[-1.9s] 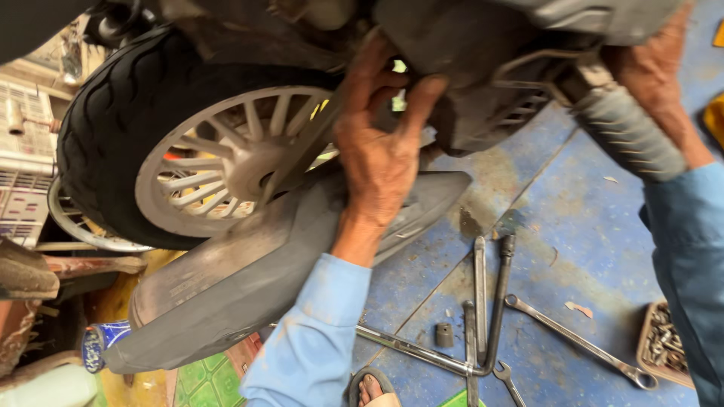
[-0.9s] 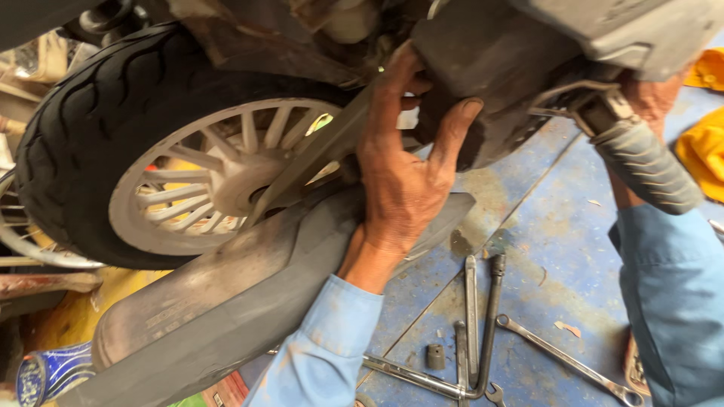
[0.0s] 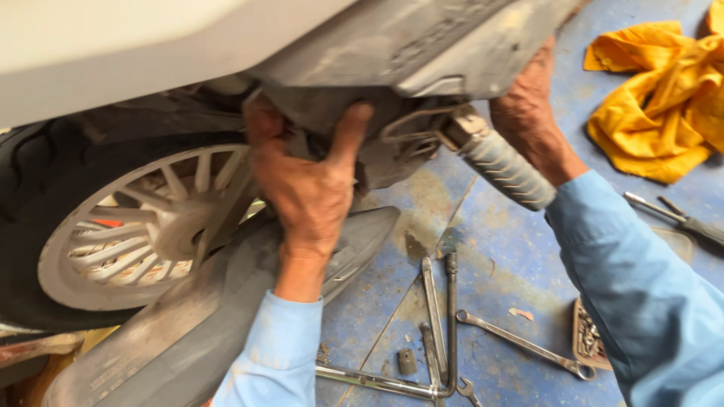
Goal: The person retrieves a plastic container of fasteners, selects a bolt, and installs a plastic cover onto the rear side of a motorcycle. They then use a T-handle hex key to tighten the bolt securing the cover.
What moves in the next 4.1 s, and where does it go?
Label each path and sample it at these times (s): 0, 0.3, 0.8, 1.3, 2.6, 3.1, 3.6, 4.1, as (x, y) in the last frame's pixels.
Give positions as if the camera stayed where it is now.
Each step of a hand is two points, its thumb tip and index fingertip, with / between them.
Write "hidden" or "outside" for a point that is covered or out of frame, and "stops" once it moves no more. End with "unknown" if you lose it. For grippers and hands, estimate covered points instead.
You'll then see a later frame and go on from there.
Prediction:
black plastic vented cover: (368, 130) (357, 135) (370, 137) (387, 133) (376, 136) stops
black-handled socket driver: (688, 224) (688, 224) (688, 224) (688, 224) (688, 224) (688, 224) (688, 224) (704, 228)
small metal bolt: hidden hidden (583, 207) hidden (609, 190) (607, 193) hidden hidden
left hand: (363, 118)/(302, 103) (352, 112)/(280, 103) (344, 115)/(297, 102) (350, 115)/(287, 78) (340, 119)/(315, 110) (329, 125)/(300, 127) (344, 118)/(298, 107) (335, 117)/(288, 115)
right hand: (486, 29)/(489, 17) (465, 47)/(464, 37) (610, 223)/(600, 200) (542, 170)/(549, 166) (611, 197)/(617, 193) (612, 201)/(617, 192) (610, 203)/(613, 188) (615, 203)/(620, 193)

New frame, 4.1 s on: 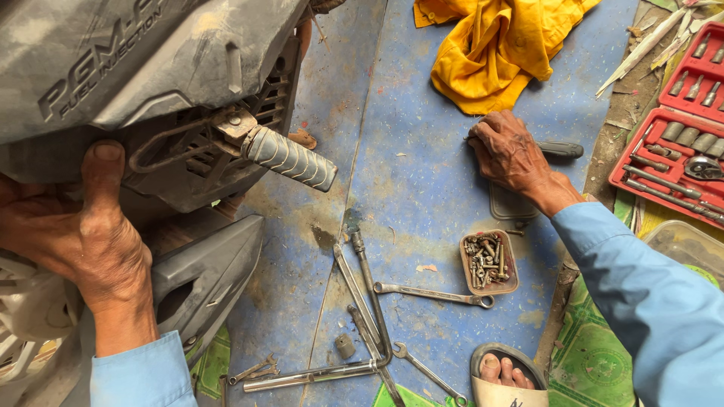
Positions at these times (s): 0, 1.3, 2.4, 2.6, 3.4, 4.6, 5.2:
black plastic vented cover: (181, 162) (176, 162) (169, 167) (170, 165) (162, 170) (157, 131) (135, 95)
black-handled socket driver: (544, 147) (407, 151) (408, 151) (403, 155) (345, 102) (335, 82) (370, 53)
small metal bolt: hidden (388, 132) (387, 131) (380, 131) (283, 77) hidden hidden
left hand: (117, 155)/(66, 167) (118, 151)/(37, 140) (116, 159)/(45, 147) (106, 152)/(22, 133) (99, 160)/(36, 154) (141, 137)/(85, 122) (150, 116)/(87, 104)
right hand: (473, 145)/(474, 136) (390, 144)/(393, 128) (394, 153)/(401, 129) (396, 159)/(399, 144) (331, 114)/(328, 102) (319, 60)/(321, 60) (348, 44)/(346, 40)

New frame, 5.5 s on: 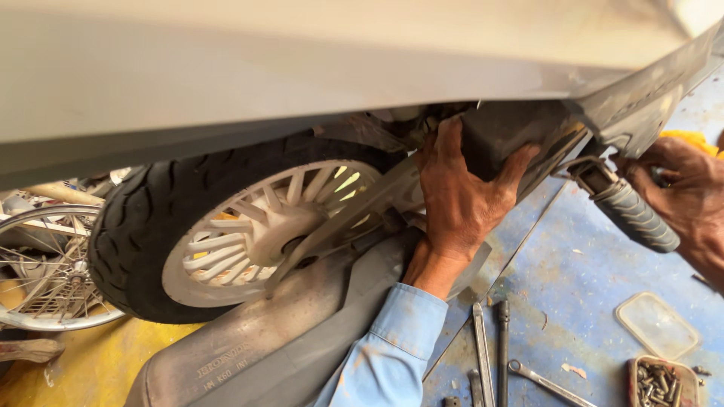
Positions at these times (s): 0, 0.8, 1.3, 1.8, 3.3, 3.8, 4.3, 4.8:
black plastic vented cover: (526, 138) (525, 131) (532, 126) (536, 121) stops
black-handled socket driver: (654, 173) (635, 154) (642, 160) (649, 167) (673, 156) (666, 156) stops
left hand: (537, 149)/(464, 121) (540, 143)/(473, 112) (544, 141)/(475, 112) (547, 140)/(477, 109) (559, 133)/(478, 98) (561, 130)/(474, 93) (564, 125)/(476, 86) (568, 130)/(486, 89)
right hand: (629, 164)/(621, 153) (620, 153)/(622, 147) (627, 144)/(624, 158) (637, 153)/(636, 167) (651, 169)/(678, 159) (651, 145)/(660, 158) (669, 137)/(659, 175) (658, 149)/(656, 167)

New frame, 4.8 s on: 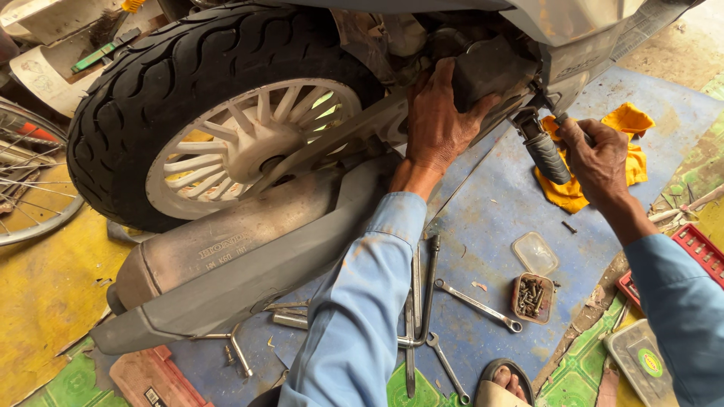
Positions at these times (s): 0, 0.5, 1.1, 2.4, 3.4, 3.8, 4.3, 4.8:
right hand: (561, 116)/(557, 131) (550, 115)/(558, 122) (546, 113)/(568, 114) (549, 111)/(558, 118) (544, 121)/(568, 122) (547, 128)/(574, 115) (554, 109)/(557, 128) (563, 104)/(551, 139)

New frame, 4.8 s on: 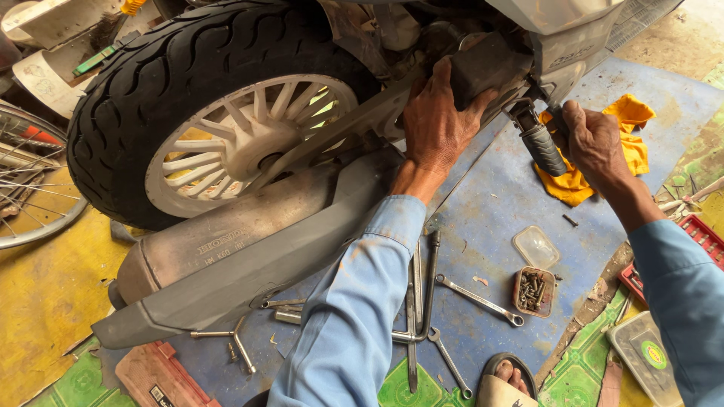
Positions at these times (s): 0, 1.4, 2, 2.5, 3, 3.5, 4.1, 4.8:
right hand: (560, 95)/(549, 131) (546, 112)/(571, 110) (544, 120)/(570, 107) (563, 91)/(553, 114) (568, 101)/(561, 123) (550, 112)/(572, 112) (555, 116)/(568, 117) (545, 114)/(570, 114)

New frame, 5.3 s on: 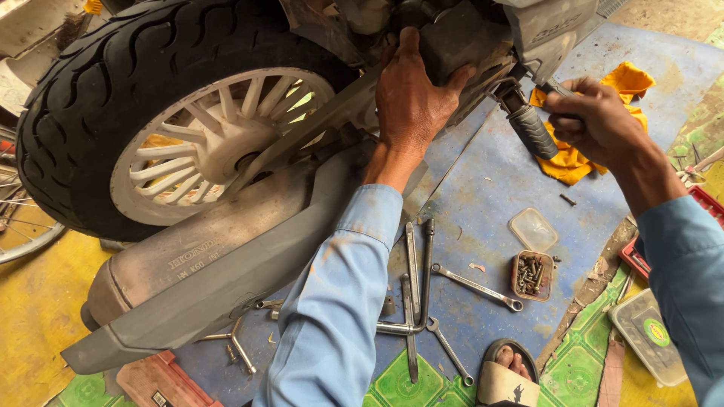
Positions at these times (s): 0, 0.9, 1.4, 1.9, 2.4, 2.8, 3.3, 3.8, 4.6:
black plastic vented cover: (467, 47) (466, 47) (467, 47) (467, 49) (464, 59) (453, 67) (462, 88) (450, 93) (446, 97)
black-handled socket driver: (557, 90) (547, 93) (547, 93) (540, 88) (545, 93) (546, 90) (540, 93) (528, 95) (528, 100)
left hand: (476, 65)/(414, 19) (480, 61)/(413, 15) (475, 67)/(415, 24) (477, 63)/(411, 16) (471, 70)/(411, 29) (465, 72)/(417, 36) (467, 74)/(420, 48) (451, 84)/(411, 49) (441, 80)/(413, 49)
right hand: (546, 89)/(552, 90) (534, 87)/(551, 92) (532, 93)/(554, 91) (540, 83)/(539, 99) (541, 83)/(543, 96) (534, 85)/(548, 100) (528, 90)/(541, 106) (517, 100)/(538, 111) (523, 98)/(535, 118)

